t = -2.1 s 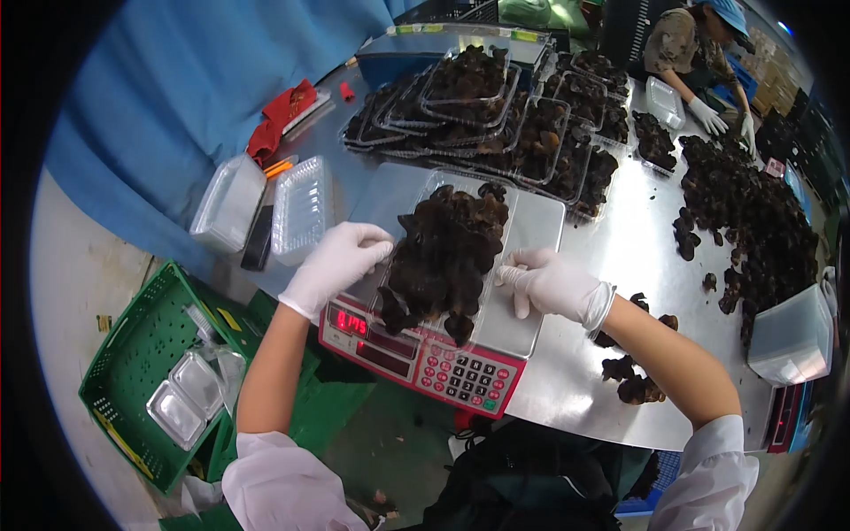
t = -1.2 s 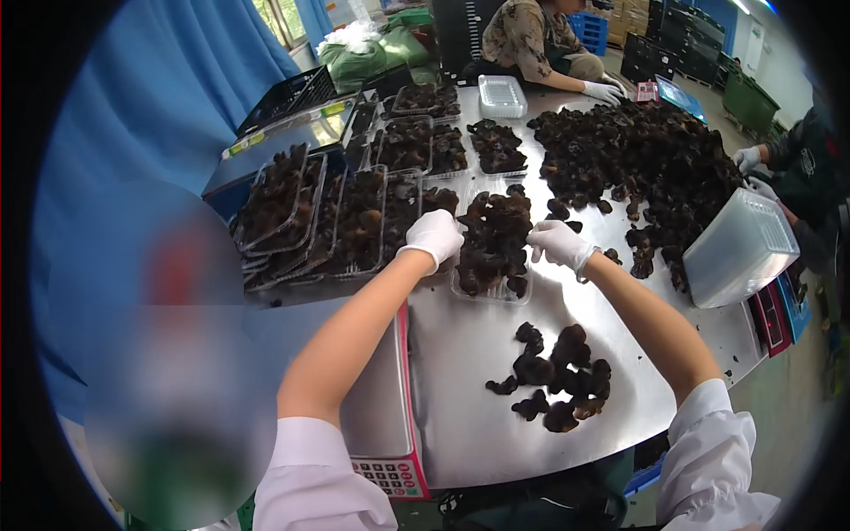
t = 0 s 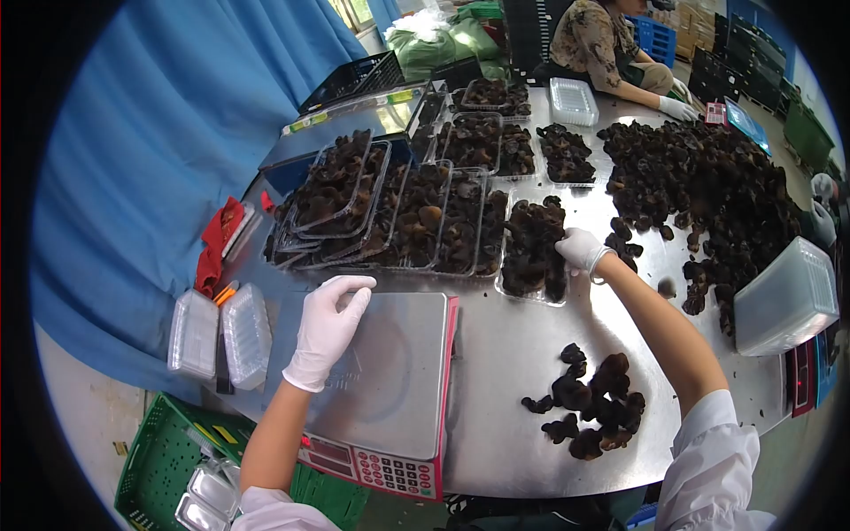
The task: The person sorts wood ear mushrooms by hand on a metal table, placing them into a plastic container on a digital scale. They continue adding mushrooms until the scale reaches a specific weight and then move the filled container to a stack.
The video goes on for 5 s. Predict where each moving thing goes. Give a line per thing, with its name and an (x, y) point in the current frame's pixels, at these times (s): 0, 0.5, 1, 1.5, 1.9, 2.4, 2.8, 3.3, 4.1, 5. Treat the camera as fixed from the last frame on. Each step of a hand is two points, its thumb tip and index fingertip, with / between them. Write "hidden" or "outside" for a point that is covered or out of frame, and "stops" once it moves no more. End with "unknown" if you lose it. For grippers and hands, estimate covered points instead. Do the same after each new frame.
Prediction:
clear plastic tray: (246, 336) (246, 336) (246, 325) (242, 315) (284, 344) (360, 370) stops
handful of wood ear mushrooms: (590, 401) (590, 401) (590, 401) (590, 401) (590, 401) (590, 401) (584, 393) (579, 373) (346, 353) (361, 374)
left hand: (367, 294)/(370, 285) (351, 311)/(354, 300) (262, 338)/(258, 339) (247, 322)/(251, 334) (293, 393)/(291, 396) (548, 466)/(529, 413) (569, 438)/(561, 343) (578, 411)/(583, 352) (328, 419)/(313, 366) (390, 467)/(384, 454)
right hand: (560, 246)/(562, 251) (573, 245)/(573, 257) (682, 345)/(670, 349) (701, 439)/(688, 439) (686, 441)/(674, 440) (643, 435)/(671, 387) (599, 445)/(637, 357) (581, 408)/(586, 358) (376, 340)/(329, 298) (466, 432)/(448, 420)

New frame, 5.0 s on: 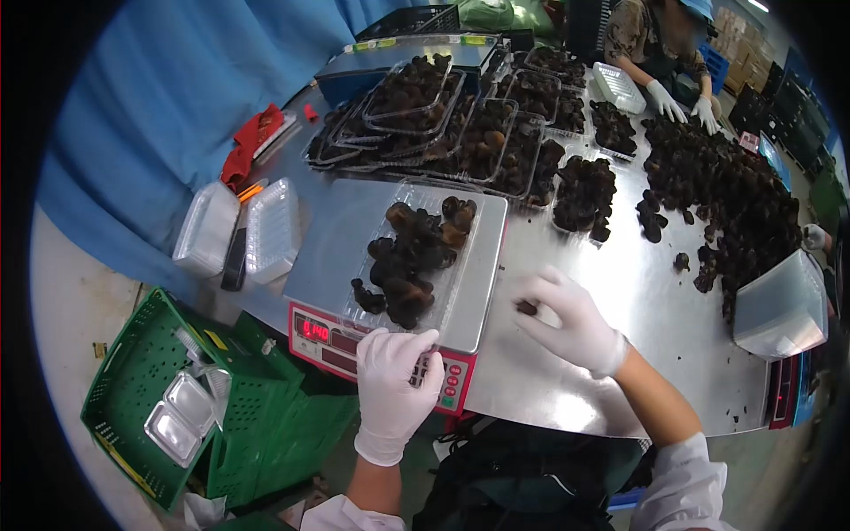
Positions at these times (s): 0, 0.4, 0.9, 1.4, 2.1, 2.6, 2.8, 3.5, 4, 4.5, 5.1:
handful of wood ear mushrooms: hidden hidden hidden hidden hidden hidden hidden (662, 283) (662, 282) (650, 287) (629, 325)
left hand: (431, 355)/(433, 336) (435, 365)/(436, 344) (439, 359)/(444, 340) (435, 358)/(440, 339) (603, 399)/(607, 348) (656, 476)/(669, 466) (657, 344)/(663, 334) (656, 311)/(641, 260) (646, 328)/(652, 289) (646, 290)/(640, 262) (609, 288)/(611, 275)
right hand: (521, 320)/(510, 301) (431, 233)/(434, 231) (423, 266)/(426, 252) (427, 256)/(417, 231) (696, 479)/(711, 471) (685, 366)/(684, 346) (706, 281)/(721, 262) (663, 302)/(668, 272) (658, 177)/(667, 163) (662, 291)/(671, 259) (626, 369)/(640, 333)

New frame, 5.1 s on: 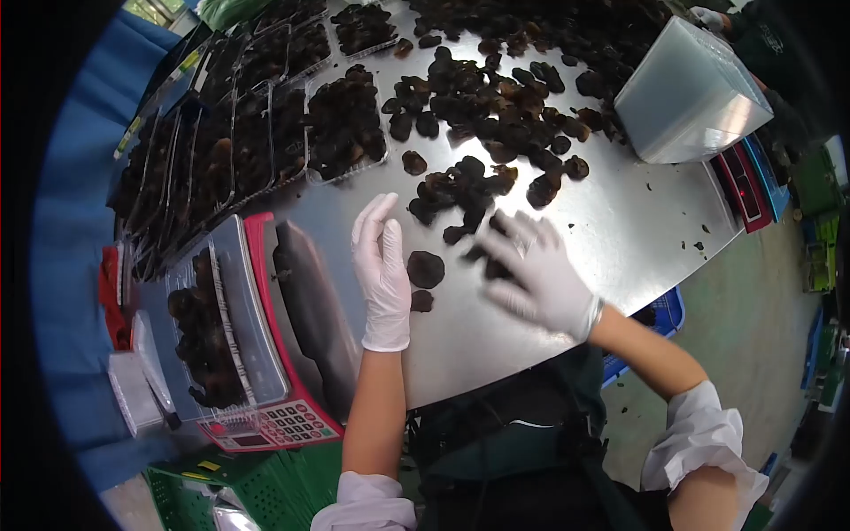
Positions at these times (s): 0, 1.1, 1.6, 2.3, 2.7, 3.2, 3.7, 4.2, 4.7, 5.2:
handful of wood ear mushrooms: (467, 232) (460, 279) (460, 279) (460, 279) (460, 279) (460, 279) (444, 281) (442, 257) (462, 243) (462, 243)
left hand: (392, 219)/(394, 198) (393, 229)/(392, 216) (371, 223)/(366, 203) (356, 224)/(356, 206) (370, 223)/(375, 206) (368, 221)/(366, 203) (328, 223)/(354, 209) (344, 221)/(359, 207) (408, 225)/(398, 202) (395, 222)/(395, 205)
right hand: (491, 291)/(484, 236) (525, 253)/(523, 242) (452, 188)/(431, 174) (530, 209)/(524, 196) (680, 309)/(693, 296) (517, 241)/(498, 211) (469, 303)/(452, 277) (431, 251)/(444, 186) (487, 179)/(497, 145) (455, 120)/(454, 87)

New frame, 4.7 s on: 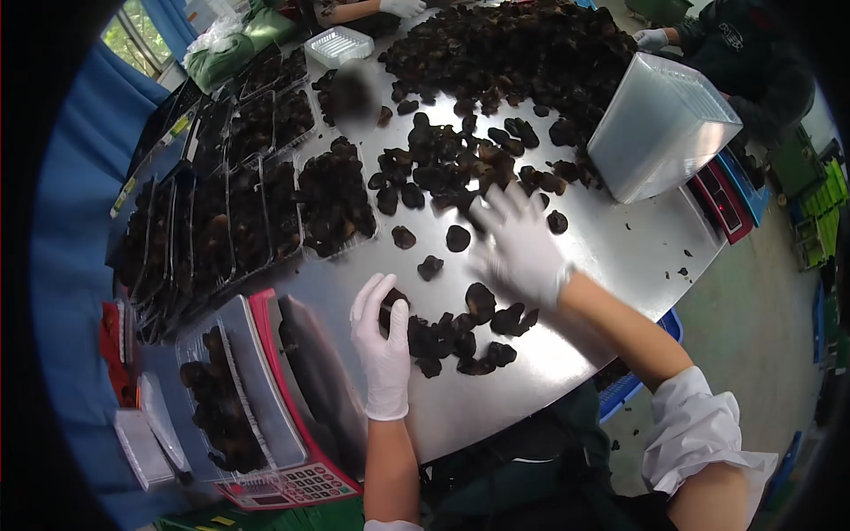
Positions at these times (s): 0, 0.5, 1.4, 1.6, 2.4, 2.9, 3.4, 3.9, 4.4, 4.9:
handful of wood ear mushrooms: (458, 336) (458, 336) (458, 336) (458, 336) (458, 336) (458, 336) (454, 301) (466, 309) stops
left hand: (403, 301)/(392, 279) (391, 299)/(390, 282) (398, 297)/(387, 277) (400, 295)/(388, 274) (407, 302)/(397, 289) (411, 300)/(409, 296) (392, 302)/(392, 290) (394, 302)/(386, 284) (483, 234)/(473, 222) (679, 367)/(686, 351)
right hand: (472, 248)/(479, 213) (438, 190)/(434, 155) (460, 235)/(446, 226) (462, 202)/(453, 165) (399, 241)/(396, 220) (459, 188)/(436, 174) (497, 291)/(471, 285) (602, 236)/(595, 232) (667, 328)/(668, 320) (696, 343)/(702, 330)

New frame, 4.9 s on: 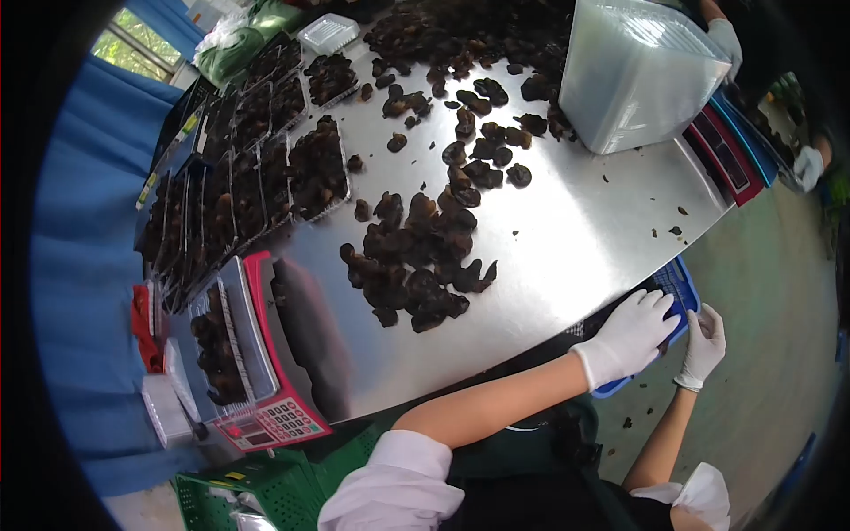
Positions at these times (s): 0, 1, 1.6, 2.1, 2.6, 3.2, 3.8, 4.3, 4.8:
handful of wood ear mushrooms: (414, 259) (414, 259) (414, 259) (414, 259) (414, 259) (414, 259) (409, 248) (389, 284) (399, 290)
curled wood ear mushroom: (474, 277) (474, 277) (474, 277) (486, 263) (511, 272) hidden hidden hidden hidden
left hand: (661, 338)/(669, 320) (342, 307)/(333, 287) (589, 427)/(613, 388) (401, 331)/(393, 297) (405, 334)/(388, 299) (402, 338)/(383, 303) (394, 275)/(378, 246) (344, 299)/(326, 275) (422, 381)/(335, 329)
right hand: (695, 315)/(704, 302) (626, 319)/(623, 309) (710, 337)/(718, 309) (478, 279)/(465, 250) (530, 252)/(484, 247) (730, 302)/(732, 292) (433, 239)/(449, 190) (371, 212)/(366, 179) (458, 323)/(436, 287)

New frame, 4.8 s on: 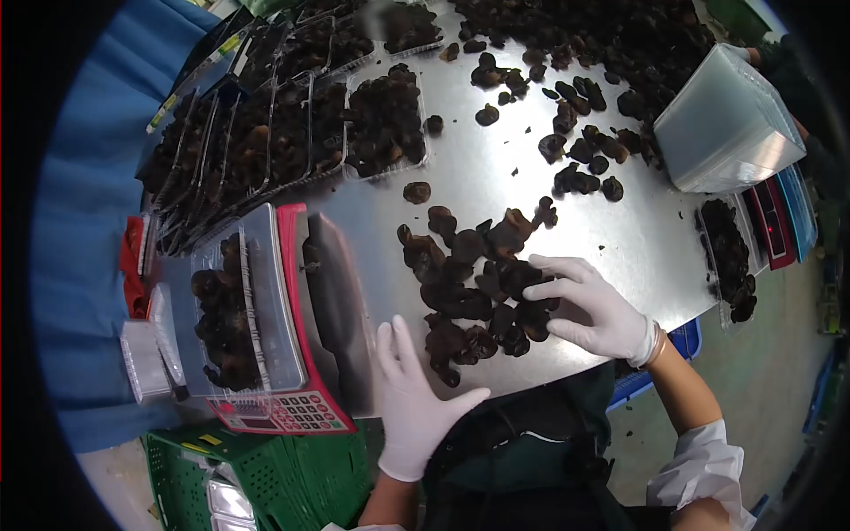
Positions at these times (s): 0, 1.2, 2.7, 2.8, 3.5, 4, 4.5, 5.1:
handful of wood ear mushrooms: (478, 285) (345, 302) (214, 324) stops
small clump of wood ear mushrooms: hidden hidden (485, 269) (489, 260) (304, 369) (234, 314) (243, 378) (247, 374)
left hand: (485, 390)/(394, 318) (343, 346)/(280, 269) (170, 414)/(160, 402) (174, 413)/(163, 402) (196, 416)/(186, 404) (188, 421)/(182, 409) (184, 327)/(185, 332) (181, 327)/(187, 336)
right hand: (549, 336)/(533, 293) (372, 350)/(295, 281) (486, 292)/(437, 288) (486, 286)/(447, 278) (265, 398)/(251, 398) (204, 366)/(198, 359) (236, 422)/(217, 416) (243, 410)/(229, 408)

